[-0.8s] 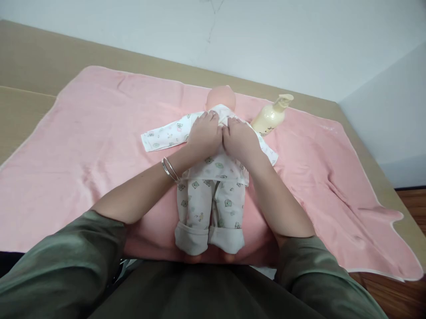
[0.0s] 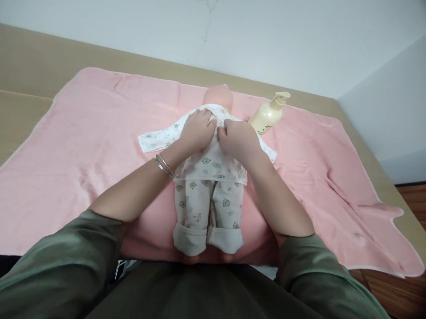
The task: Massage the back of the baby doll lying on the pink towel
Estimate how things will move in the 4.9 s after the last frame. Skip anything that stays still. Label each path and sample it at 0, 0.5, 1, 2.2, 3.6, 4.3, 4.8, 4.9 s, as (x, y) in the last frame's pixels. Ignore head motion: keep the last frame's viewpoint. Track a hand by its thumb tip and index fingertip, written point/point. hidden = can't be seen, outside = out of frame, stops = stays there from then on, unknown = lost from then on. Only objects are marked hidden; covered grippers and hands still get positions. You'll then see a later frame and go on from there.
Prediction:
left hand: (212, 118)/(215, 122) (213, 124)/(218, 117) (210, 120)/(212, 113) (210, 121)/(214, 114) (209, 118)/(214, 117) (211, 121)/(213, 112) (214, 133)/(216, 129) (214, 128)/(214, 124)
right hand: (221, 125)/(221, 134) (221, 120)/(220, 114) (219, 122)/(222, 112) (217, 127)/(218, 117) (216, 133)/(217, 118) (222, 127)/(221, 133) (221, 121)/(222, 112) (221, 123)/(221, 118)

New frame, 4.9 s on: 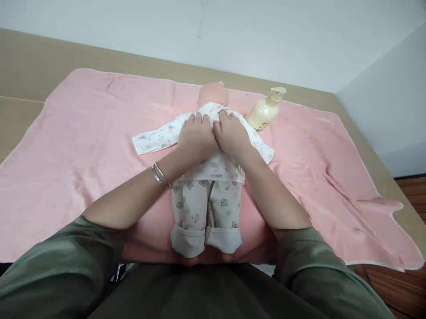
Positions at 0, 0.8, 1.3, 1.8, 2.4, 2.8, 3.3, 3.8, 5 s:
left hand: (209, 127)/(210, 122) (208, 123)/(210, 116) (195, 102)/(200, 102) (171, 77)/(172, 67) (161, 67)/(165, 52) (156, 63)/(159, 49) (219, 98)/(224, 96) (259, 56)/(263, 77) (196, 46)/(231, 48)
right hand: (217, 122)/(217, 116) (218, 122)/(216, 119) (205, 124)/(201, 107) (205, 128)/(199, 114) (207, 127)/(199, 112) (207, 129)/(194, 115) (328, 63)/(319, 23) (259, 79)/(272, 61) (256, 84)/(259, 80)

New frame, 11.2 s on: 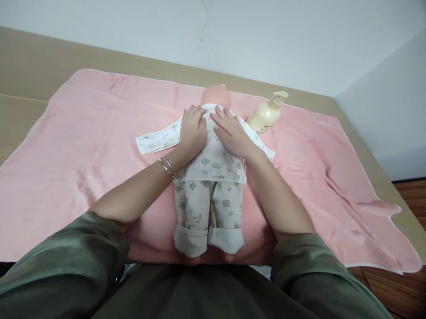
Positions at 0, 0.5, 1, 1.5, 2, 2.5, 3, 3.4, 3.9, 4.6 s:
left hand: (203, 117)/(208, 112) (202, 119)/(209, 114) (204, 120)/(209, 115) (195, 109)/(205, 113) (199, 112)/(207, 114) (207, 123)/(211, 115) (210, 119)/(208, 109) (214, 128)/(212, 114) (214, 129)/(217, 131) (211, 121)/(214, 115)
right hand: (214, 125)/(207, 112) (209, 136)/(207, 116) (208, 139)/(207, 119) (206, 137)/(208, 118) (217, 121)/(222, 108) (216, 122)/(216, 109) (214, 127)/(213, 113) (223, 122)/(225, 113) (221, 119)/(225, 110) (219, 122)/(222, 112)

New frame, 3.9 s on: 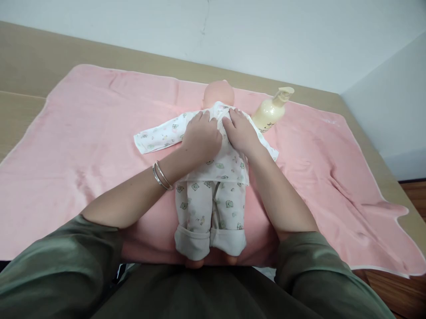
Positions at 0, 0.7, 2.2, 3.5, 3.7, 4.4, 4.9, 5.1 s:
left hand: (215, 128)/(219, 129) (213, 119)/(216, 113) (212, 125)/(216, 133) (213, 121)/(215, 127) (211, 120)/(213, 126) (209, 120)/(214, 115) (208, 119)/(211, 108) (206, 119)/(208, 106)
right hand: (223, 117)/(227, 108) (221, 120)/(225, 109) (217, 119)/(220, 112) (221, 121)/(221, 121) (219, 129)/(218, 131) (217, 129)/(214, 120) unknown

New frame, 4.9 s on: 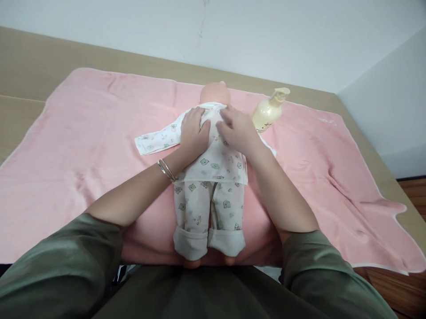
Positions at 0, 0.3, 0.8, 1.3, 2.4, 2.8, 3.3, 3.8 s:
left hand: (207, 120)/(209, 109) (204, 120)/(207, 107) (204, 120)/(208, 113) (205, 121)/(207, 111) (247, 50)/(267, 67) (248, 63)/(282, 75) (233, 51)/(255, 68) (216, 64)/(240, 70)

